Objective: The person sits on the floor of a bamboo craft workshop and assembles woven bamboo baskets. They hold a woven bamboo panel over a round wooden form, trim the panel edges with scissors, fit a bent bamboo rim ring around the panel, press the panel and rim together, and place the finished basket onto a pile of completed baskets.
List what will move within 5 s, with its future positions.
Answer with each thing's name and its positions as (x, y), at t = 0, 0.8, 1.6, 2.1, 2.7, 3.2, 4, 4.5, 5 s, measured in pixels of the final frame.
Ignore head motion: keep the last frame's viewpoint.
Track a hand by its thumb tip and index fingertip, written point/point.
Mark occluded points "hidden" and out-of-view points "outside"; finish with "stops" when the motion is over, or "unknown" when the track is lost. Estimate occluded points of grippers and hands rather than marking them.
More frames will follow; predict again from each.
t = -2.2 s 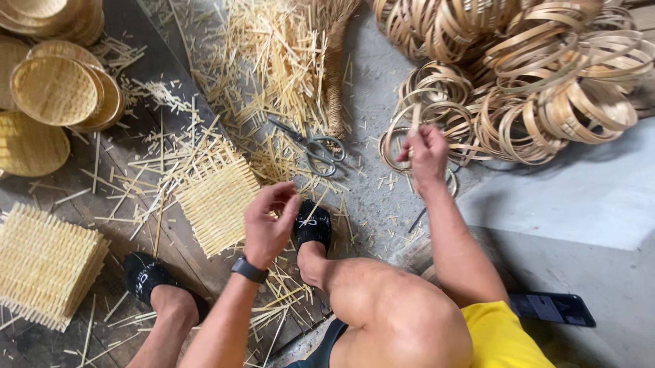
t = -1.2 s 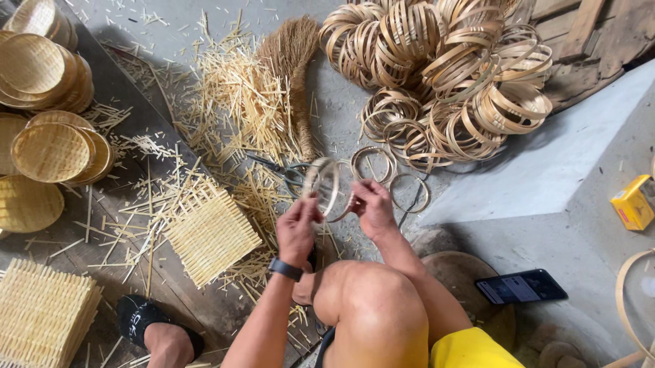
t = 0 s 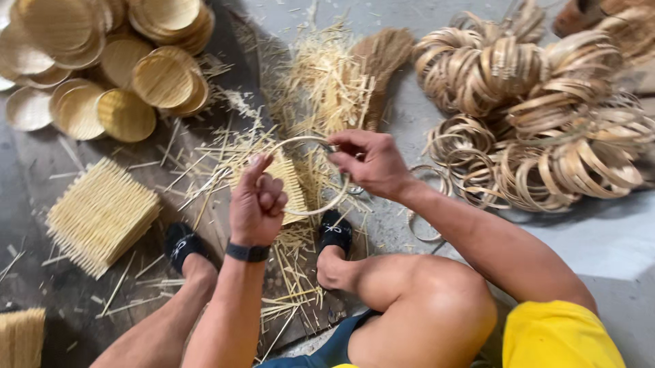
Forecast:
bent bamboo rim ring: (305, 176) (313, 211) (282, 181) (277, 182) (281, 203) (278, 200) (283, 202) (289, 202) (286, 208)
woven bamboo panel: (285, 188) (285, 188) (285, 188) (285, 188) (285, 188) (285, 188) (285, 188) (267, 182) (263, 182)
left hand: (256, 162)/(269, 160) (268, 144)/(279, 187) (238, 157)/(240, 168) (238, 154)/(247, 170) (255, 202)/(250, 197) (254, 200)/(249, 197) (258, 205)/(253, 202) (281, 175)/(279, 171) (280, 176)/(278, 180)
right hand: (332, 157)/(328, 144) (283, 182)/(291, 176) (306, 138)/(305, 159) (305, 159)/(304, 168) (301, 191)/(304, 185) (297, 188)/(299, 182) (300, 189)/(303, 183) (289, 221)/(293, 234) (300, 191)/(305, 195)

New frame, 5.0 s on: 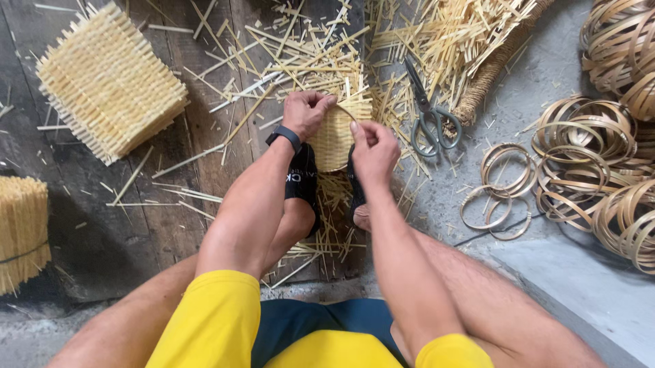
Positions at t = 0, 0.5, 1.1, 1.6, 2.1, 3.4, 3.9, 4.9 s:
woven bamboo panel: (333, 131) (332, 133) (333, 129) (335, 126) (343, 105) (335, 109) stops
round wooden form with block handle: hidden hidden (328, 140) (324, 127) (338, 129) (329, 133) stops
large metal scissors: (427, 112) (427, 112) (426, 114) (415, 125) (386, 163) (386, 132) (380, 127) (380, 132)
left hand: (337, 96)/(331, 98) (327, 85)/(330, 90) (327, 172)/(338, 168) (329, 147)/(326, 111) (351, 137)/(320, 113) (328, 152)/(333, 117) (336, 155)/(345, 123) (330, 157)/(334, 122)
right hand: (355, 125)/(358, 131) (362, 105)/(363, 121) (418, 135)/(431, 120) (405, 155)/(411, 144) (376, 177)/(397, 172) (386, 146)/(404, 135) (384, 139)/(399, 130) (391, 139)/(399, 136)

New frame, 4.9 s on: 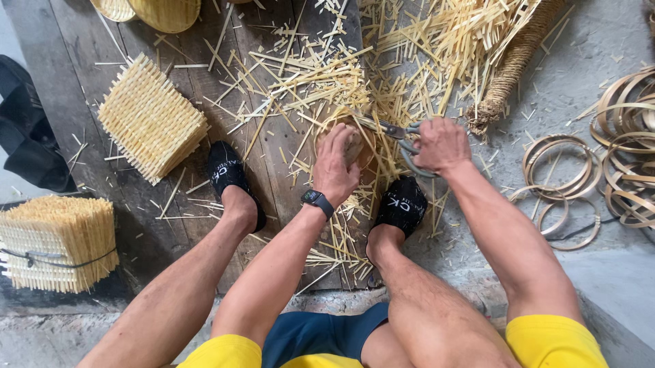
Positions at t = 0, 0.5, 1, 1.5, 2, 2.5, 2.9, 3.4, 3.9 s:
bent bamboo rim ring: hidden hidden (343, 149) (352, 157) (355, 164) (355, 163) (357, 165) (363, 145) (360, 145)
round wooden form with block handle: (346, 143) (344, 146) (344, 148) (351, 160) (355, 162) (354, 161) (357, 165) (375, 148) (370, 151)
large metal scissors: (401, 135) (401, 136) (409, 132) (452, 110) stops
left hand: (353, 164)/(352, 129) (347, 170)/(358, 136) (343, 175)/(366, 156) (341, 132)/(338, 127) (336, 137)/(341, 138) (327, 157)/(331, 156) (344, 174)/(349, 174) (357, 159)/(352, 142) (356, 139)/(351, 129)
right hand: (421, 141)/(431, 136) (423, 139)/(432, 138) (428, 136)/(437, 139) (388, 153)/(391, 140) (383, 158)/(379, 158) (385, 161)/(383, 163) (381, 169)/(380, 177) (368, 162)/(368, 161) (367, 162)/(365, 162)

